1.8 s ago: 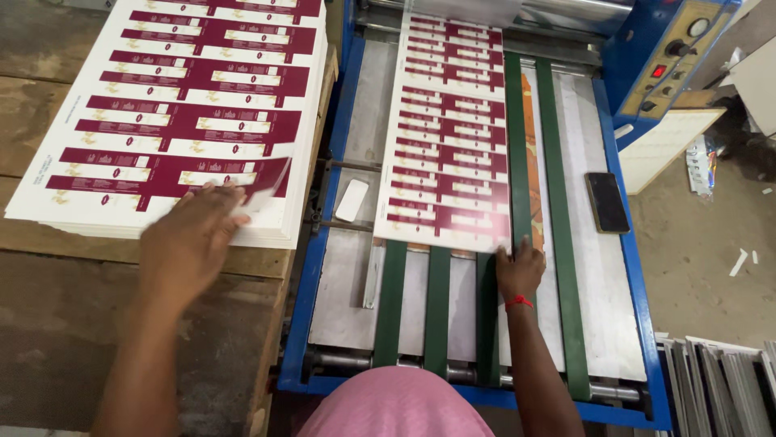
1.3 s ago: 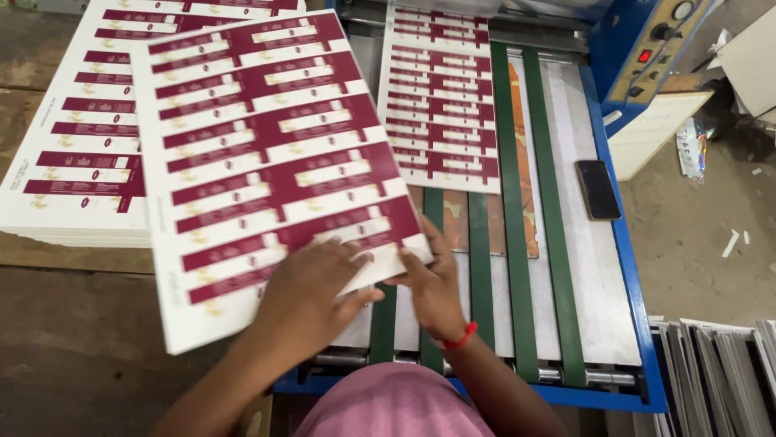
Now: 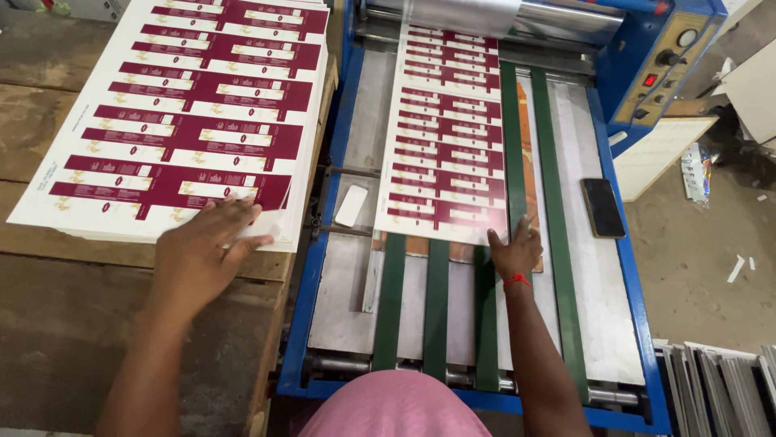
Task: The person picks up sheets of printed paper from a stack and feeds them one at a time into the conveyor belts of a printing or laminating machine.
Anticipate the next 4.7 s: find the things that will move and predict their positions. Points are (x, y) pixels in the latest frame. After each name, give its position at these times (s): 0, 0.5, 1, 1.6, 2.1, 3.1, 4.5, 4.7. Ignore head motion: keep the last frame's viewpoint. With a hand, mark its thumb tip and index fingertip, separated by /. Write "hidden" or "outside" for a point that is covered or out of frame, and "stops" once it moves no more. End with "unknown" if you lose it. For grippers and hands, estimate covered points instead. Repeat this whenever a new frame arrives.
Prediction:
maroon and white printed sheet: (446, 160) (451, 59) (451, 59) (451, 59) (451, 59) hidden hidden hidden
maroon and white printed sheet: (194, 103) (288, 162) (455, 256) (451, 169) (447, 130) (447, 130) hidden hidden
maroon and white printed sheet: hidden (138, 112) (138, 112) (196, 105) (283, 169) (446, 186) (456, 63) (456, 63)
maroon and white printed sheet: hidden hidden hidden hidden (134, 119) (134, 119) (446, 249) (445, 206)
left hand: (258, 231)/(254, 204) (390, 293)/(380, 250) (257, 239)/(247, 203) (240, 233)/(248, 204) (382, 292)/(370, 255) (245, 235)/(246, 202) (264, 241)/(243, 202) (262, 235)/(247, 203)
right hand: (490, 234)/(518, 220) (413, 260)/(419, 225) (521, 350)/(532, 332) (502, 237)/(517, 229) (391, 276)/(395, 234) (491, 269)/(512, 253) (507, 345)/(523, 327) (501, 297)/(518, 279)

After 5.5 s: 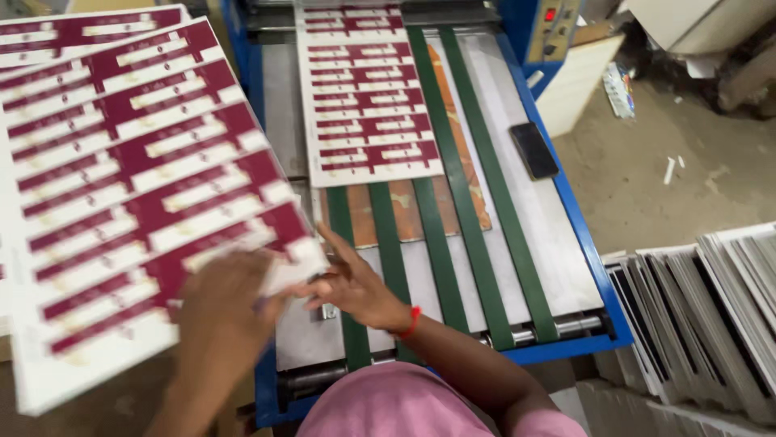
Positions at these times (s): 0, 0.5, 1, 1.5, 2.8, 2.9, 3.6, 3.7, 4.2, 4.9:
maroon and white printed sheet: (139, 194) (379, 212) (363, 178) (295, 52) (295, 52) (295, 52) (295, 52) hidden hidden hidden
maroon and white printed sheet: (73, 34) (73, 34) (73, 34) (33, 179) (381, 163) (379, 155) (319, 95) stops
maroon and white printed sheet: hidden hidden hidden (54, 157) (54, 157) (54, 157) (217, 196) (262, 209) (385, 222) (352, 53)
maroon and white printed sheet: hidden hidden hidden hidden hidden hidden outside outside outside (55, 154)
left hand: (268, 285)/(255, 253) (200, 278)/(159, 236) (187, 270)/(163, 241) (169, 249)/(162, 234) (185, 269)/(161, 245) (185, 269)/(161, 246) (259, 287)/(254, 264) (207, 289)/(189, 261) (179, 272)/(156, 247) (111, 263)/(117, 256)
right hand: (329, 285)/(330, 233) (472, 300)/(483, 278) (451, 238)/(461, 218) (390, 242)/(391, 225) (445, 219)/(459, 203) (443, 210)/(464, 197) (372, 252)/(376, 215) (413, 260)/(423, 229) (461, 288)/(475, 272) (401, 233)/(402, 219)

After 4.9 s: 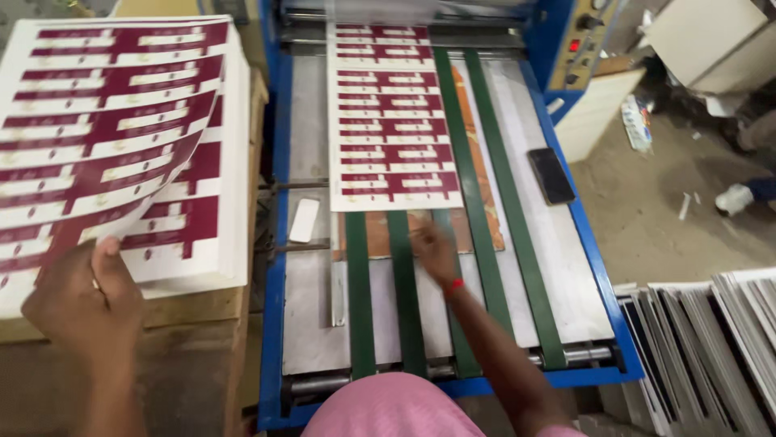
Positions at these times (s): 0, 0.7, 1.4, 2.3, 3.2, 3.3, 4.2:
maroon and white printed sheet: (103, 146) (399, 226) (397, 163) (372, 60) (372, 60) (372, 60) hidden
maroon and white printed sheet: (188, 212) (188, 212) (84, 149) (388, 222) (377, 160) (365, 63) (365, 63)
maroon and white printed sheet: hidden hidden hidden (105, 157) (93, 151) (102, 151) (416, 247)
left hand: (135, 252)/(139, 246) (193, 262)/(160, 229) (171, 266)/(177, 239) (208, 284)/(166, 241) (190, 267)/(181, 235) (160, 244)/(165, 221) (219, 281)/(183, 237)
right hand: (412, 240)/(413, 226) (473, 310)/(485, 286) (456, 221)/(474, 208) (476, 305)/(487, 283) (454, 222)/(471, 208) (440, 231)/(447, 215) (484, 316)/(499, 297)

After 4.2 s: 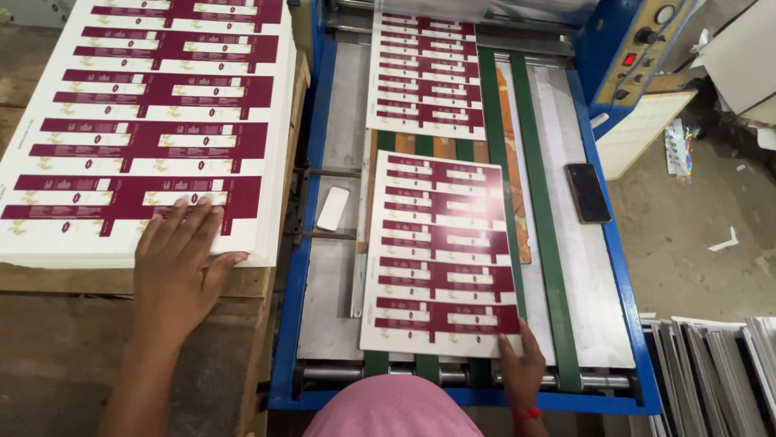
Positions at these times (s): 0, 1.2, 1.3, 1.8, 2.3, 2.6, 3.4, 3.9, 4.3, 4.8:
maroon and white printed sheet: (441, 251) (422, 60) (422, 60) (422, 60) (422, 60) (422, 60) hidden hidden hidden hidden
maroon and white printed sheet: (152, 119) (284, 176) (325, 198) (432, 231) (427, 163) (414, 67) (414, 67) (414, 67) (414, 67) hidden
maroon and white printed sheet: hidden (113, 133) (113, 133) (113, 133) (142, 123) (192, 155) (430, 237) (426, 168) (407, 75) (407, 75)
maroon and white printed sheet: hidden hidden hidden hidden hidden (55, 139) (55, 139) (141, 123) (231, 186) (439, 243)
left hand: (247, 260)/(219, 213) (343, 282)/(331, 251) (283, 268)/(267, 238) (256, 254)/(225, 207) (237, 242)/(223, 210) (303, 249)/(295, 224) (249, 249)/(222, 212) (229, 236)/(218, 210) (358, 288)/(345, 265) (248, 256)/(213, 207)
right hand: (501, 330)/(519, 313) (411, 254)/(423, 215) (447, 266)/(465, 234) (486, 314)/(508, 296) (481, 231)/(506, 223) (405, 274)/(408, 235) (499, 324)/(511, 307) (484, 243)/(501, 232) (369, 281)/(373, 233) (515, 335)/(532, 318)

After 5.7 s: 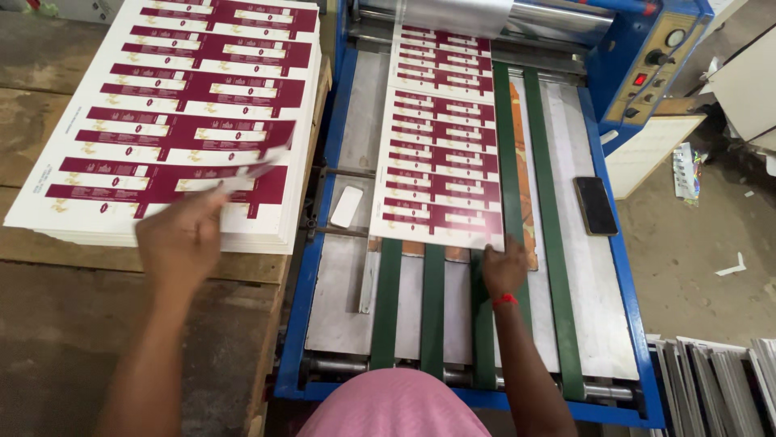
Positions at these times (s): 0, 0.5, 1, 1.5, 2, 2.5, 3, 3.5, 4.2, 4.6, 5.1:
maroon and white printed sheet: (441, 164) (458, 57) (458, 57) (458, 57) (458, 57) hidden hidden hidden hidden hidden hidden
maroon and white printed sheet: (182, 112) (328, 172) (448, 253) (440, 184) (482, 74) (482, 74) (482, 74) (482, 74) (482, 74) hidden hidden
maroon and white printed sheet: hidden (182, 103) (182, 103) (207, 105) (337, 169) (419, 211) (471, 226) (445, 154) (464, 64) stops
maroon and white printed sheet: hidden hidden hidden hidden hidden hidden (246, 99) (201, 106) (433, 203) (451, 220) (447, 164)
left hand: (210, 201)/(220, 184) (324, 249)/(319, 229) (267, 242)/(247, 198) (258, 237)/(251, 203) (295, 230)/(291, 191) (319, 231)/(312, 188) (299, 231)/(286, 194) (243, 207)/(243, 188) (279, 232)/(261, 197) (275, 236)/(260, 193) (238, 207)/(242, 186)
right hand: (485, 248)/(504, 236) (431, 253)/(443, 220) (499, 342)/(521, 330) (483, 251)/(505, 241) (276, 319)/(268, 261) (468, 327)/(481, 298) (513, 317)/(531, 301) (484, 238)/(506, 225) (503, 309)/(516, 287) (503, 303)/(518, 286) (489, 243)/(507, 235)

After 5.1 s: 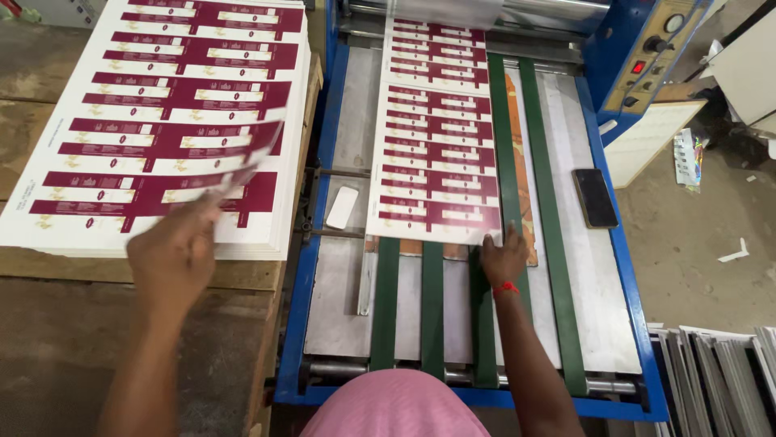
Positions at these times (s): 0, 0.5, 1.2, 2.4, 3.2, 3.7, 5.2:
maroon and white printed sheet: (436, 161) (446, 95) (446, 95) (446, 95) hidden hidden hidden
maroon and white printed sheet: (170, 119) (286, 164) (439, 218) (441, 66) (441, 66) (441, 66) hidden
maroon and white printed sheet: hidden (150, 116) (150, 116) (409, 205) (437, 178) (438, 129) (438, 129)
maroon and white printed sheet: hidden hidden hidden (177, 112) (174, 115) (275, 181) (442, 154)
maroon and white printed sheet: hidden hidden hidden hidden hidden (107, 118) (163, 130)
left hand: (217, 216)/(221, 194) (342, 262)/(332, 225) (259, 237)/(239, 203) (254, 229)/(236, 203) (227, 226)/(235, 206) (377, 287)/(369, 265) (235, 219)/(225, 193)
right hand: (483, 239)/(502, 230) (416, 247)/(420, 215) (502, 304)/(514, 289) (497, 302)/(511, 281) (492, 251)/(510, 237) (394, 265)/(389, 237) (482, 237)/(507, 226)

